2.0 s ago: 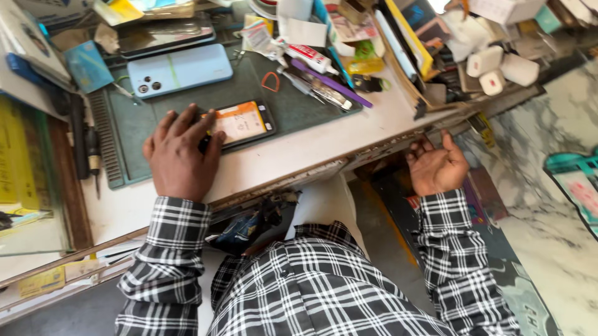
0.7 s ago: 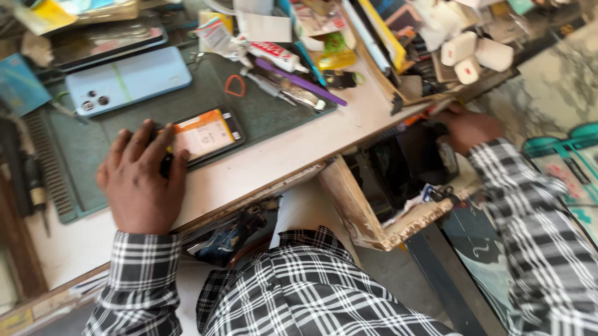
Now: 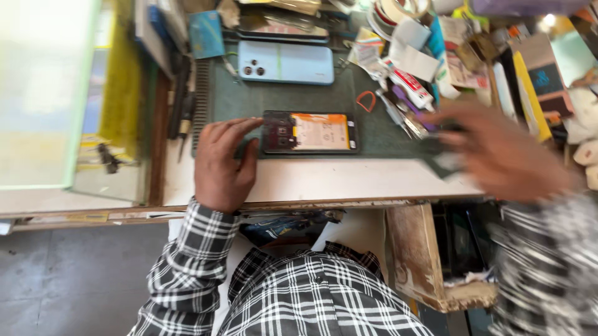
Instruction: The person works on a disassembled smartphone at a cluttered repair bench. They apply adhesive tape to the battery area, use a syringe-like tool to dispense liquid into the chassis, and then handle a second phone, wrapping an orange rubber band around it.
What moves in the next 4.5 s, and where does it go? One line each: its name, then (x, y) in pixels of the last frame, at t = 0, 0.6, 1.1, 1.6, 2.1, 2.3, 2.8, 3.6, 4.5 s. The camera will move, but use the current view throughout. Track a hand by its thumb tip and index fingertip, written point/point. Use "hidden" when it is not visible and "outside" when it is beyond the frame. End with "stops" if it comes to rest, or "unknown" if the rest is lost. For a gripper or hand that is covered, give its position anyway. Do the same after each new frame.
green phone back cover: (441, 151) (305, 122) (309, 120) (325, 86) (303, 120) (304, 121) (303, 124) (350, 75) (236, 69)
left hand: (254, 142)/(259, 122) (246, 134)/(247, 119) (243, 129)/(245, 114) (240, 129)/(241, 113) (239, 130)/(240, 113) (242, 131)/(242, 114) (246, 132)/(242, 119) (245, 136)/(240, 118) (240, 140)/(237, 125)
right hand: (458, 143)/(432, 122) (292, 131)/(273, 80) (322, 142)/(300, 97) (334, 120)/(311, 71) (315, 146)/(288, 110) (315, 148)/(288, 113) (313, 151)/(294, 98) (353, 109)/(372, 43) (253, 93)/(247, 37)

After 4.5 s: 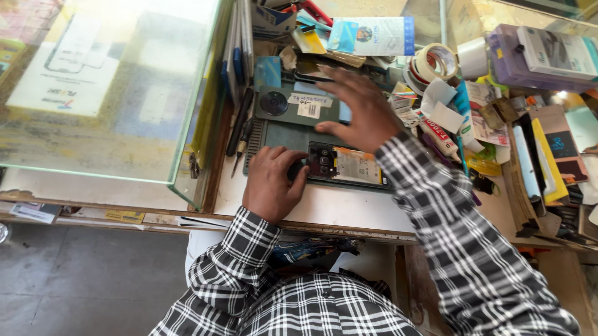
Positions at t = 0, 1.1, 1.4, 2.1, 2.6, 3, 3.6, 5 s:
wooden drawer: (430, 289) (430, 289) (430, 289) (526, 250) (534, 269) stops
cream masking tape roll: (435, 63) (435, 63) (435, 63) (435, 63) (435, 63) (435, 63) (435, 63) (437, 83)
left hand: (305, 169)/(303, 156) (312, 178)/(313, 161) (314, 178)/(316, 158) (316, 180)/(319, 163) (313, 192)/(314, 185) (348, 190)/(342, 147) (351, 178)/(347, 156) (352, 164)/(353, 137)
right hand: (318, 131)/(321, 87) (423, 251)/(426, 230) (474, 302)/(474, 291) (495, 261)/(505, 236) (415, 237)/(414, 230) (374, 190)/(388, 156) (371, 183)/(379, 160) (473, 93)/(466, 91)

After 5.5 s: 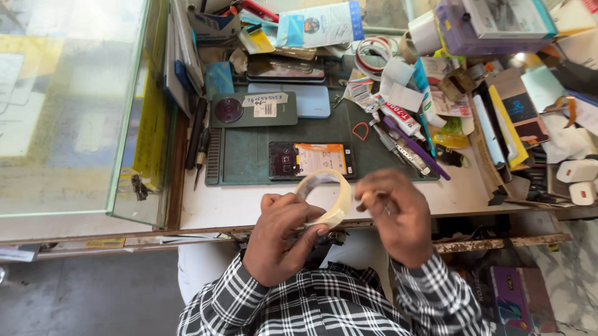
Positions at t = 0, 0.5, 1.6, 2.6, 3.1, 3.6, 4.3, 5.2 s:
cream masking tape roll: (323, 198) (318, 198) (308, 202) (304, 211) (313, 217) (309, 217) (315, 239) (299, 265)
left hand: (325, 231)/(323, 219) (331, 233)/(326, 221) (329, 235)/(326, 216) (329, 243)/(325, 224) (332, 253)/(325, 244) (330, 250)/(323, 242) (333, 268)/(325, 265) (312, 244)/(303, 254)
right hand: (365, 194)/(360, 186) (348, 222)/(351, 216) (337, 258)/(349, 240) (335, 258)/(346, 253) (352, 249)/(364, 240) (342, 258)/(347, 241) (340, 265)/(348, 256) (394, 224)/(379, 225)

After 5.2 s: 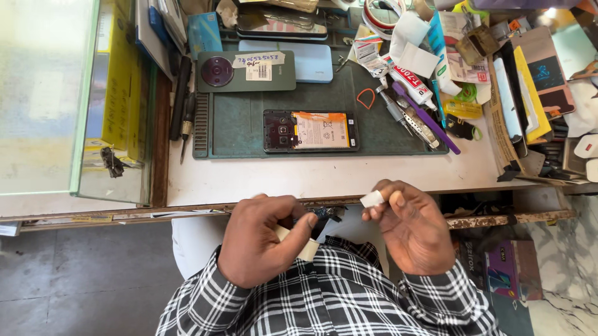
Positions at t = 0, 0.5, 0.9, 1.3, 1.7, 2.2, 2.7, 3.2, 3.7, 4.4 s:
cream masking tape roll: (297, 243) (271, 198) (259, 174) (246, 147) (246, 145) (245, 144) (247, 139) stops
small piece of masking tape: (372, 199) (361, 97) (347, 98) (354, 97) (349, 105) (331, 119) (338, 114) (337, 114) (335, 117) (336, 119)
left hand: (311, 219)/(301, 229) (314, 180)/(305, 100) (310, 163)/(299, 122) (315, 141)/(317, 132) (320, 134)/(315, 139) (309, 142)/(311, 137) (318, 129)/(331, 100) (313, 133)/(322, 119) (321, 131)/(320, 128) (310, 136)/(317, 131)
right hand: (401, 198)/(384, 198) (338, 172)/(365, 106) (334, 163)/(350, 101) (338, 159)/(357, 103) (374, 124)/(357, 107) (367, 130)/(340, 121) (369, 130)/(343, 121) (370, 128)/(343, 119) (373, 129)/(343, 123) (345, 125)/(341, 114)

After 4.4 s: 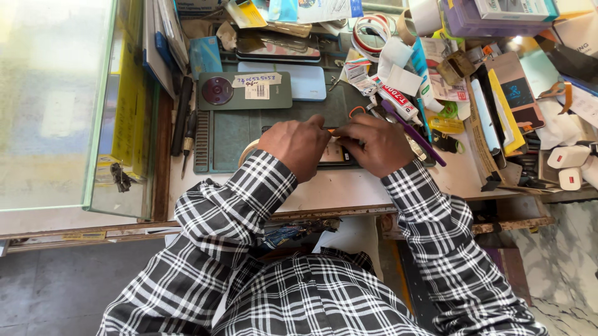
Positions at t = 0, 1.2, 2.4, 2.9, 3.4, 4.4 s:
cream masking tape roll: (250, 152) (293, 211) (289, 202) (271, 186) (254, 171) (252, 171)
small piece of masking tape: (333, 136) (343, 163) (348, 126) (329, 134) stops
left hand: (309, 152)/(315, 148) (338, 167)/(336, 149) (339, 200)/(324, 134) (330, 194)/(315, 145) (329, 194)/(317, 137) (326, 191)/(317, 131)
right hand: (341, 141)/(337, 132) (355, 163)/(353, 164) (350, 125)/(353, 121) (333, 132)/(335, 127) (333, 139)/(336, 134) (355, 155)/(336, 142)

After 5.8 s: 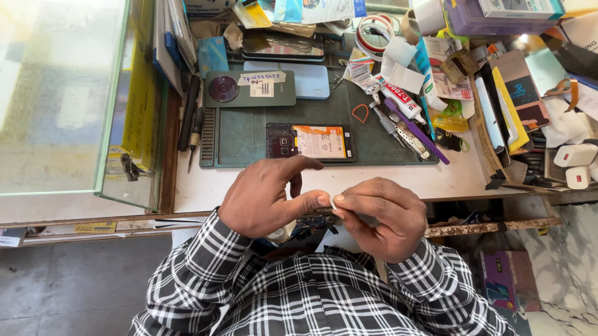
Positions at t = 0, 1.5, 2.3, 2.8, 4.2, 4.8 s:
cream masking tape roll: (280, 230) (220, 158) (221, 158) (222, 159) (276, 218) (305, 195)
small piece of masking tape: (334, 202) (312, 128) hidden hidden hidden hidden
left hand: (329, 200)/(316, 170) (299, 168)/(291, 139) (297, 166)/(285, 139) (297, 166)/(285, 140) (279, 161)/(287, 164) (312, 219)/(318, 179)
right hand: (337, 207)/(340, 196) (314, 129)/(317, 123) (308, 138)/(309, 133) (312, 140)/(307, 132) (319, 232)/(314, 203) (338, 215)/(337, 198)

